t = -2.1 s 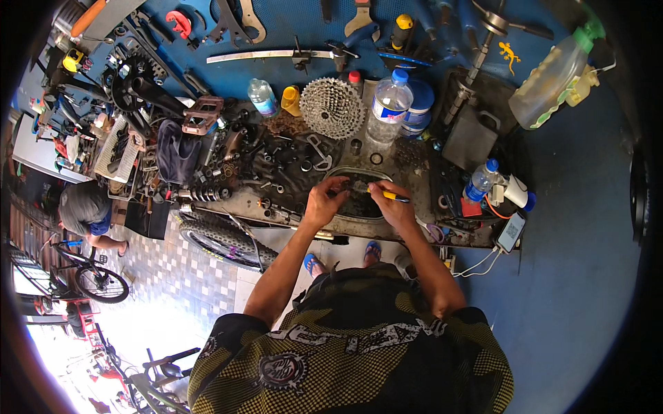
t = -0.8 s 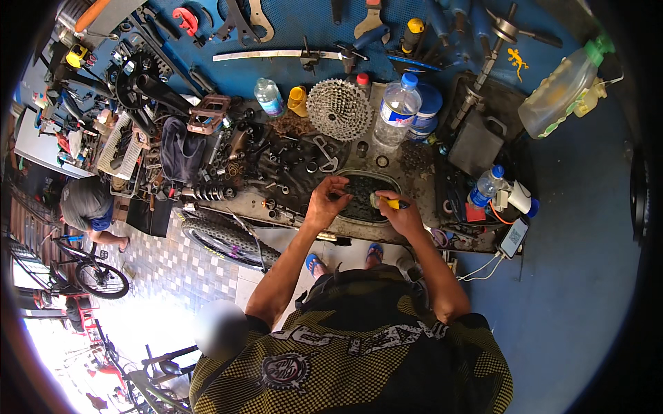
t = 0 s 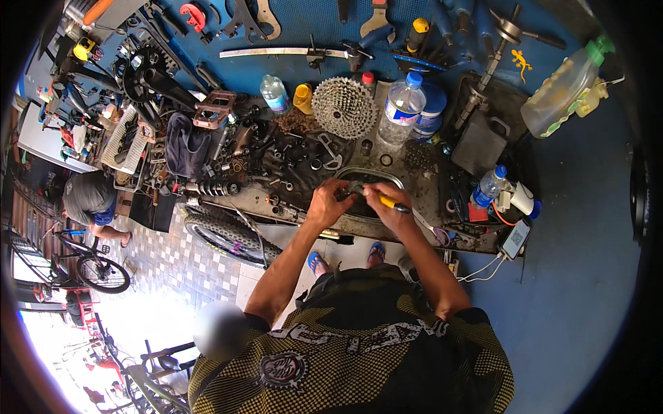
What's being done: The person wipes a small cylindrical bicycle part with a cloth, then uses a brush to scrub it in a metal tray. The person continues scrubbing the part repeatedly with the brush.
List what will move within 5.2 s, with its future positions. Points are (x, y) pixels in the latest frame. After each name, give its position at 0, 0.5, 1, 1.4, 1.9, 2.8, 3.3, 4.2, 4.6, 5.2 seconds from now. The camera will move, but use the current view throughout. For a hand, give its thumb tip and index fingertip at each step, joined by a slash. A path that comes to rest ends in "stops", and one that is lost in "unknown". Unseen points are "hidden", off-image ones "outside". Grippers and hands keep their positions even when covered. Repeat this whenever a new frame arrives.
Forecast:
yellow-handled brush: (381, 199) (378, 199) (394, 197) (394, 205) (384, 192) (392, 198) (391, 201) (384, 194) stops
right hand: (367, 192)/(368, 188) (364, 190)/(366, 186) (380, 190)/(382, 193) (383, 201)/(389, 200) (367, 182)/(372, 191) (378, 193)/(381, 198) (379, 197)/(385, 197) (369, 189)/(374, 188) (376, 190)/(380, 190) (369, 191)/(371, 190)

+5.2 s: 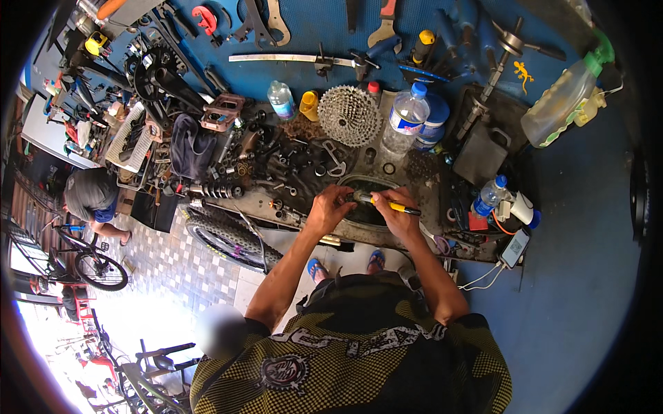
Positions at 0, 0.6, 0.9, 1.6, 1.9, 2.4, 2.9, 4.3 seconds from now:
yellow-handled brush: (387, 204) (391, 215) (384, 208) (387, 206) (394, 210) (390, 220) (384, 202) (394, 212)
right hand: (372, 197)/(374, 197) (383, 215)/(387, 206) (369, 203)/(372, 203) (373, 199)/(381, 202) (382, 203)/(383, 205) (380, 219)/(389, 212) (371, 193)/(374, 200) (386, 211)/(389, 208)

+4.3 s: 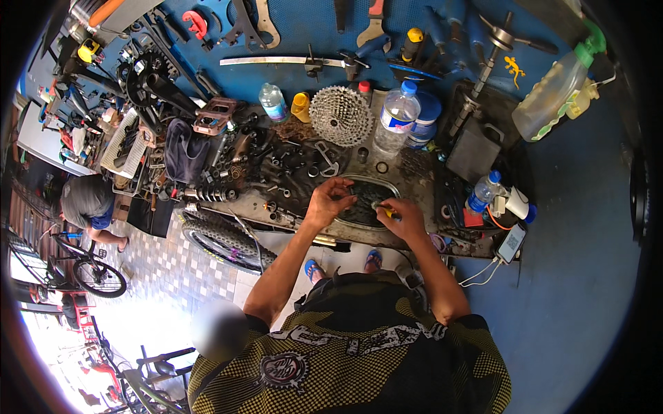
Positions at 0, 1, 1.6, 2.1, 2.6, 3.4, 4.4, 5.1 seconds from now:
yellow-handled brush: (387, 211) (385, 208) (388, 211) (374, 207) (385, 201) (395, 192) (392, 210) (385, 198)
right hand: (379, 210)/(382, 207) (373, 205)/(371, 196) (380, 211)/(381, 203) (362, 206)/(362, 198) (372, 198)/(372, 193) (377, 186)/(379, 184) (382, 206)/(387, 203) (371, 190)/(376, 194)

